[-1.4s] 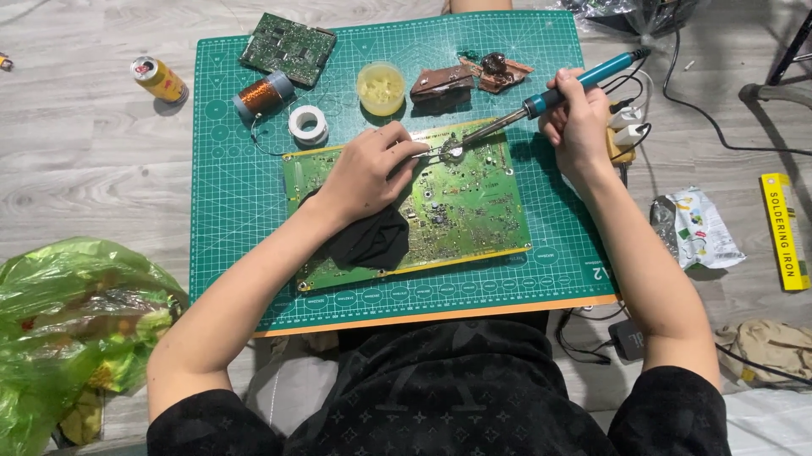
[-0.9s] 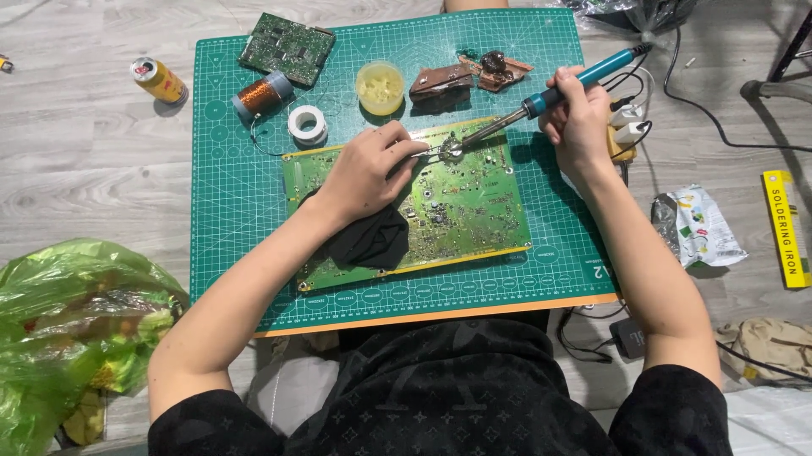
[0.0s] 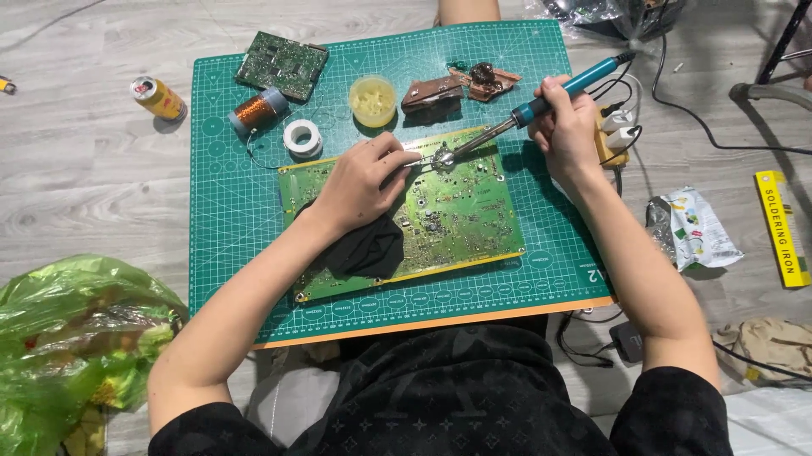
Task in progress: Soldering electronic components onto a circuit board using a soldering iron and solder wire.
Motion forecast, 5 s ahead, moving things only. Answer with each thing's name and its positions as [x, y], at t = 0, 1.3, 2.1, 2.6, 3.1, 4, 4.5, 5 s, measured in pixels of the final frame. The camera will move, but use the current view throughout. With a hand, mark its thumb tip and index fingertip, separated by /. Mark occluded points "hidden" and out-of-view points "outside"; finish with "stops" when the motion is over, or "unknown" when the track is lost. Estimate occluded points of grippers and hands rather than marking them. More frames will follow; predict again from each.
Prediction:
right hand: [549, 81]/[543, 95] [562, 78]/[553, 92] [556, 79]/[548, 92] [558, 77]/[551, 93] [569, 70]/[558, 87] [561, 79]/[551, 95] [556, 79]/[545, 97] [551, 81]/[539, 96]

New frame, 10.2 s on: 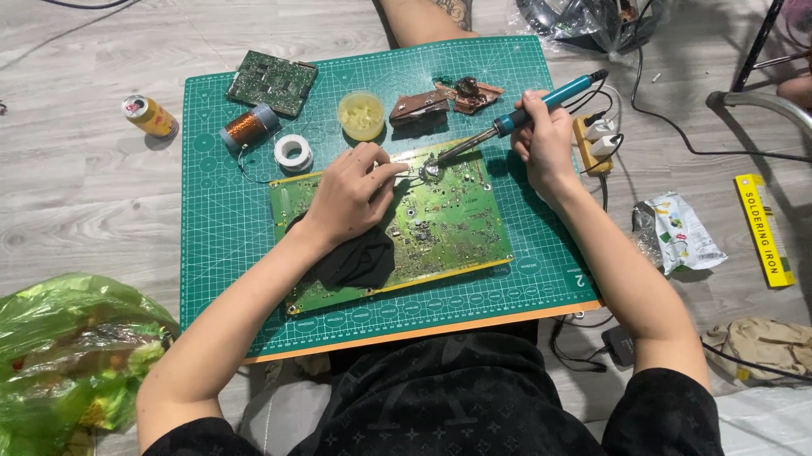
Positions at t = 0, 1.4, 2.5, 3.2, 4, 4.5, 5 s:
teal-handled soldering iron: [506, 124] [505, 126] [515, 124] [514, 124] [521, 122] [530, 103] [522, 102]
right hand: [530, 91]/[519, 106] [529, 93]/[517, 108] [539, 89]/[525, 106] [536, 90]/[524, 106] [548, 87]/[531, 105] [576, 84]/[551, 94] [562, 79]/[538, 87]

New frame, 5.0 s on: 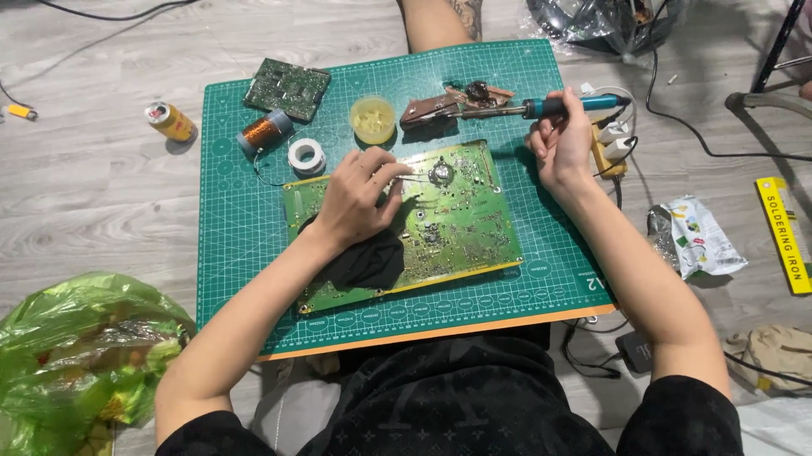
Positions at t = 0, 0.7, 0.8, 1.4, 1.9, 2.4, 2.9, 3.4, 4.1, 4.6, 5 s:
teal-handled soldering iron: [535, 109] [560, 105] [558, 106] [563, 113] [565, 115] [559, 119] [552, 127] [552, 131] [544, 133] stops
metal tweezers: [407, 177] [406, 167] [406, 168] [416, 165] [418, 172] [427, 174] [425, 176] [420, 177] [424, 171] stops
left hand: [399, 176]/[408, 169] [394, 172]/[401, 166] [396, 171]/[402, 165] [406, 168]/[413, 158] [411, 167]/[416, 165] [416, 179]/[421, 167] [416, 180]/[422, 170] [410, 179]/[418, 170] [414, 169]/[424, 164] stops
right hand: [577, 86]/[553, 94] [597, 64]/[579, 87] [593, 64]/[581, 81] [598, 81]/[582, 97] [596, 86]/[584, 101] [593, 89]/[579, 106] [583, 90]/[572, 106] [587, 93]/[578, 100] [574, 93]/[557, 114] [568, 95]/[548, 116] [570, 94]/[550, 116]

